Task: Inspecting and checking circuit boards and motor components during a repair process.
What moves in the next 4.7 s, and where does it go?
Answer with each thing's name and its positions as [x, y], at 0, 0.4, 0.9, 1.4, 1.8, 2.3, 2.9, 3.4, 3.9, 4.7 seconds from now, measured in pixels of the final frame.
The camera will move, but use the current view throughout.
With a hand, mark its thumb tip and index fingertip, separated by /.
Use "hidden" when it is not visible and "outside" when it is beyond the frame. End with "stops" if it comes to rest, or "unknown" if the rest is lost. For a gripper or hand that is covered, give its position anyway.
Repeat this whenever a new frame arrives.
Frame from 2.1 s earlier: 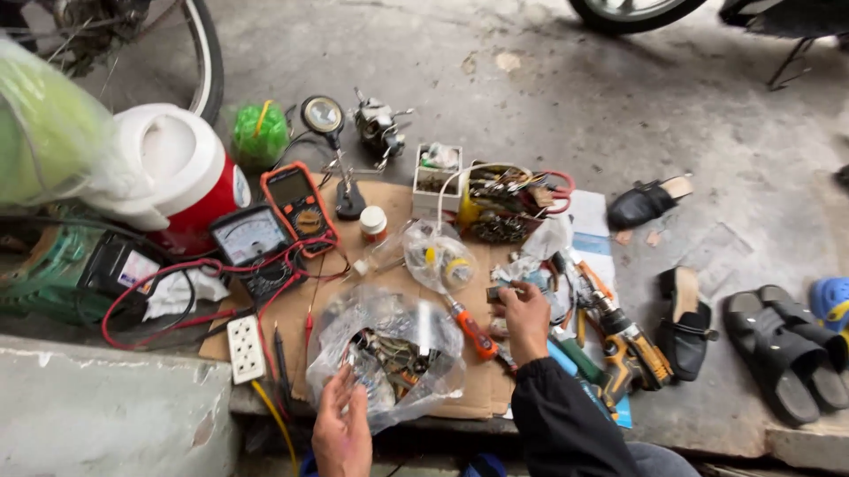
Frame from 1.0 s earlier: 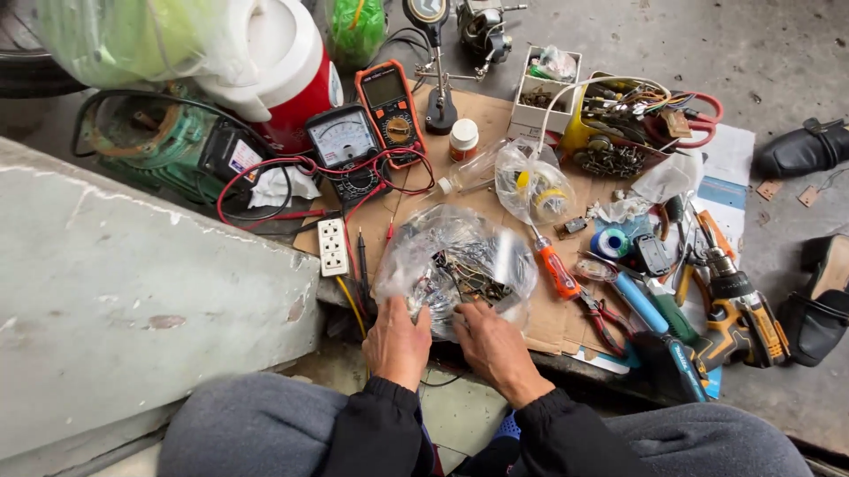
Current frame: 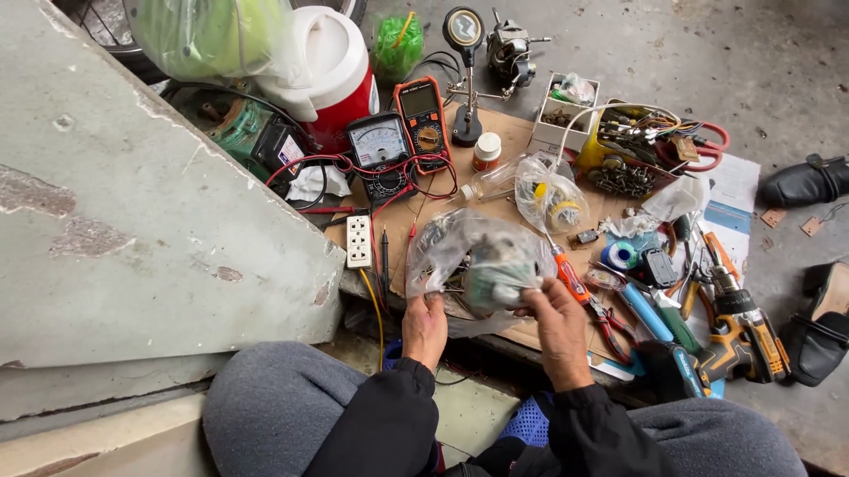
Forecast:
large clear plastic bag of wires and parts: [458, 262] [450, 262] [450, 262] [450, 262] [450, 262] [478, 273] stops
small clear bag with green circuit board and knobs: [500, 274] [494, 283] [508, 299] [513, 301] [513, 302] [632, 291] [612, 259] stops
left hand: [431, 287]/[433, 294] [479, 289]/[481, 273] [485, 303]/[488, 291] [481, 309]/[482, 296] [478, 309]/[479, 298] [503, 329]/[507, 320] [478, 332]/[485, 329] [455, 293]/[457, 296] [454, 306]/[451, 321] [473, 293]/[458, 293]
right hand: [526, 291]/[523, 280] [522, 298]/[518, 287] [508, 302]/[505, 295] [507, 307]/[505, 293] [509, 308]/[506, 296] [661, 286]/[657, 276] [559, 277]/[554, 259] [508, 322]/[515, 309] [498, 325]/[505, 314] [482, 332]/[487, 321]

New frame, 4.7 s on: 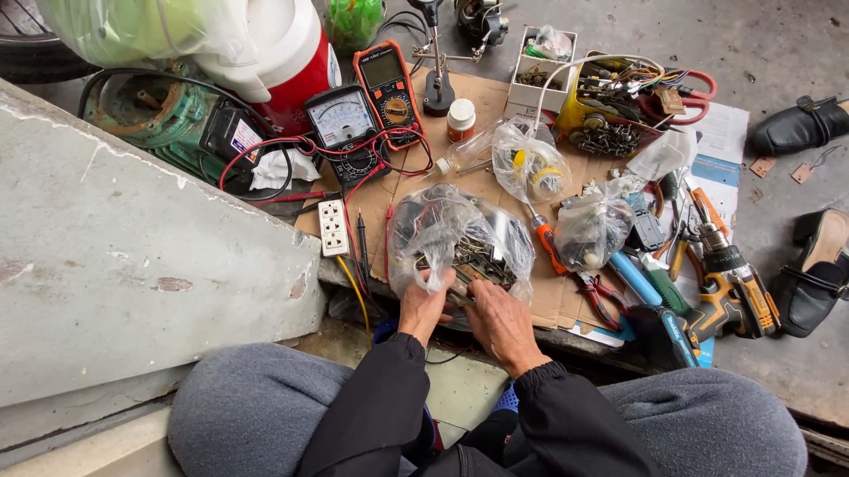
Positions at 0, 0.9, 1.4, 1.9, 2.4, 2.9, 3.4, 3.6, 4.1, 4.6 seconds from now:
gray metal module with orange end and wires: [458, 282] [412, 285] [387, 269] [389, 265] [407, 277] [426, 271] [436, 279] [436, 283] [433, 286] [463, 284]
dark gray rectangular metal module: hidden hidden hidden [497, 245] [537, 220] [532, 260] [513, 274] [514, 281] [496, 277] [491, 264]
left hand: [455, 273]/[442, 273] [402, 273]/[394, 261] [364, 267]/[363, 255] [377, 264]/[365, 244] [394, 233]/[401, 222] [393, 231]/[433, 221] [416, 248]/[439, 232] [421, 252]/[443, 236] [421, 253]/[433, 242] [466, 288]/[468, 268]
right hand: [468, 312]/[472, 300] [466, 282]/[469, 271] [469, 288]/[477, 273] [489, 259]/[496, 233] [557, 220]/[563, 206] [547, 235]/[535, 234] [508, 250]/[498, 243] [496, 257]/[482, 249] [490, 270]/[480, 254] [482, 280]/[481, 246]

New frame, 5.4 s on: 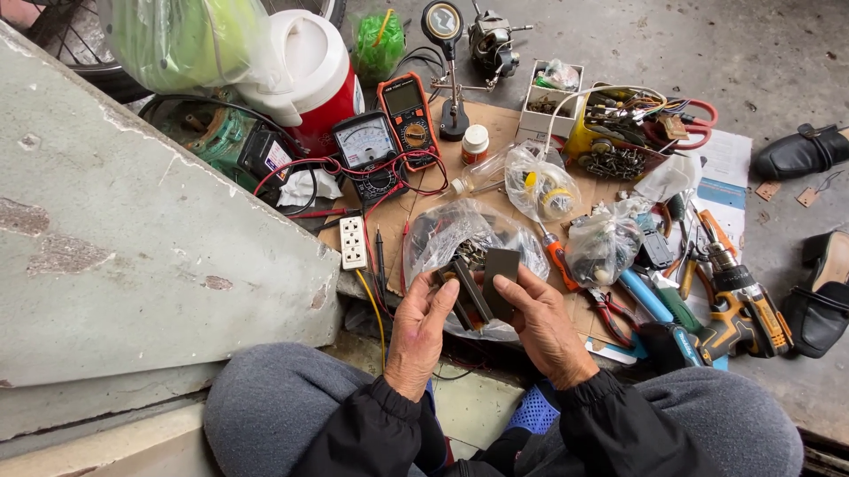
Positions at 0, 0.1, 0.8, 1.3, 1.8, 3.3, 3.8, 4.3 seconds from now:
gray metal module with orange end and wires: [466, 293] [465, 292] [445, 281] [425, 285] [424, 283] [424, 286] [461, 307] [476, 299]
dark gray rectangular metal module: [500, 282] [495, 286] [497, 289] [470, 303] [469, 302] [487, 299] [490, 303] [494, 305]
left hand: [459, 282]/[465, 266] [451, 282]/[452, 267] [427, 270]/[422, 249] [387, 249]/[432, 242] [379, 249]/[421, 244] [384, 255]/[417, 246] [443, 274]/[469, 261] [501, 299]/[481, 263]
right hand: [495, 280]/[488, 255] [501, 281]/[495, 260] [470, 304]/[476, 285] [444, 316]/[452, 309] [446, 315]/[449, 300] [507, 273]/[468, 280] [512, 282]/[474, 280] [495, 326]/[492, 291]

